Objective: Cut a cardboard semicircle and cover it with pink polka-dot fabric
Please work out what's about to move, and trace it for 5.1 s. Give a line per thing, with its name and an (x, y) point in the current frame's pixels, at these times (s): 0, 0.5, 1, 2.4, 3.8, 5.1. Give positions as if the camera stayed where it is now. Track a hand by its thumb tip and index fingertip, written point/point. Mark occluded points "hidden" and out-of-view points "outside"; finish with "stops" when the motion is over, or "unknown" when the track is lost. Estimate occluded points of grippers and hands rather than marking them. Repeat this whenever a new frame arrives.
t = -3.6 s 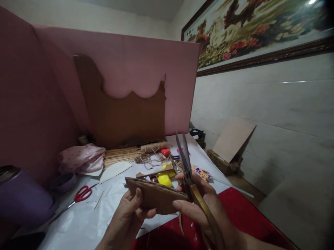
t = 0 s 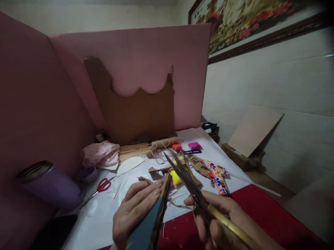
brown cardboard semicircle: (152, 219) (164, 221) (159, 205) (177, 216) (118, 186) (109, 194)
large gold-handled scissors: (195, 210) (194, 202) (199, 184) (190, 175) (170, 206) (160, 208)
left hand: (157, 207)/(157, 196) (153, 210)/(164, 202) (167, 205)/(170, 193) (184, 230)/(184, 228) (132, 176)/(131, 184) (126, 181)/(125, 191)

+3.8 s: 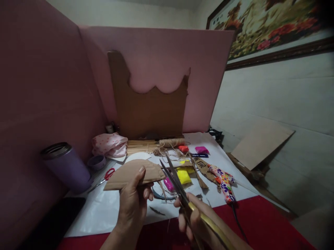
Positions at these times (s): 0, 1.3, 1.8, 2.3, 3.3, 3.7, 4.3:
brown cardboard semicircle: (134, 174) (127, 179) (129, 178) (130, 179) (135, 177) (137, 177) (143, 178)
large gold-handled scissors: (184, 200) (176, 200) (175, 200) (175, 201) (181, 201) (181, 201) (184, 200)
left hand: (148, 167)/(145, 174) (143, 171)/(141, 179) (145, 172)/(142, 179) (146, 172)/(143, 181) (147, 175)/(146, 188) (150, 175)/(147, 189) (156, 179)/(155, 193)
right hand: (196, 211)/(177, 207) (181, 218)/(173, 212) (175, 220)/(171, 212) (166, 225)/(170, 217) (176, 233)/(180, 216) (178, 244)/(180, 217) (187, 232)/(182, 214)

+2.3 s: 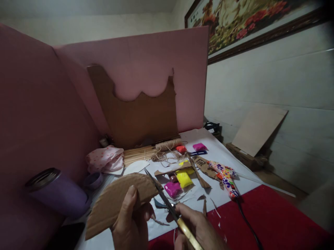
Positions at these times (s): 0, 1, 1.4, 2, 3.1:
brown cardboard semicircle: (121, 199) (127, 195) (129, 195) (135, 195) (143, 198)
large gold-handled scissors: (174, 212) (178, 212) (178, 213) (181, 211) (184, 212)
left hand: (137, 188)/(136, 197) (140, 190)/(141, 205) (142, 190)/(142, 205) (149, 193)/(150, 209) (155, 198)/(160, 213)
right hand: (164, 244)/(171, 231) outside/(180, 228) outside/(180, 230) outside/(182, 226) (192, 248)/(187, 230)

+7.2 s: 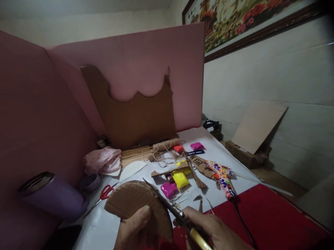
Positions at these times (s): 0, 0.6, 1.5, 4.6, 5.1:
brown cardboard semicircle: (141, 205) (140, 203) (141, 203) (156, 222) (156, 223)
left hand: (148, 208)/(154, 232) (149, 204)/(155, 223) (150, 205)/(155, 224) (165, 243)/(169, 219) outside/(177, 242)

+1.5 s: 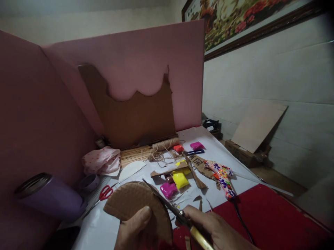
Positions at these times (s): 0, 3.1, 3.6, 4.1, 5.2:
brown cardboard semicircle: (140, 205) (154, 224) (154, 225) (154, 215) (152, 215)
large gold-handled scissors: (183, 219) hidden hidden (194, 225) (179, 205)
left hand: (149, 207)/(154, 226) (164, 246)/(168, 221) outside/(177, 244) (156, 224)/(161, 215) (167, 223)/(167, 239)

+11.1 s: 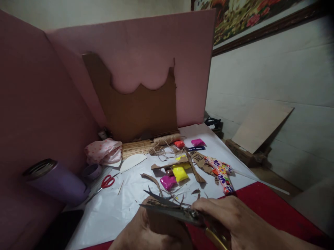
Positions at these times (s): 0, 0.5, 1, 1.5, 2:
brown cardboard semicircle: (167, 226) (171, 228) (171, 232) (172, 228) (172, 229)
left hand: outside outside/(191, 246) outside outside outside
right hand: (210, 245)/(198, 224) (209, 249)/(207, 236) outside/(200, 221) (214, 246)/(219, 236) outside/(207, 227)

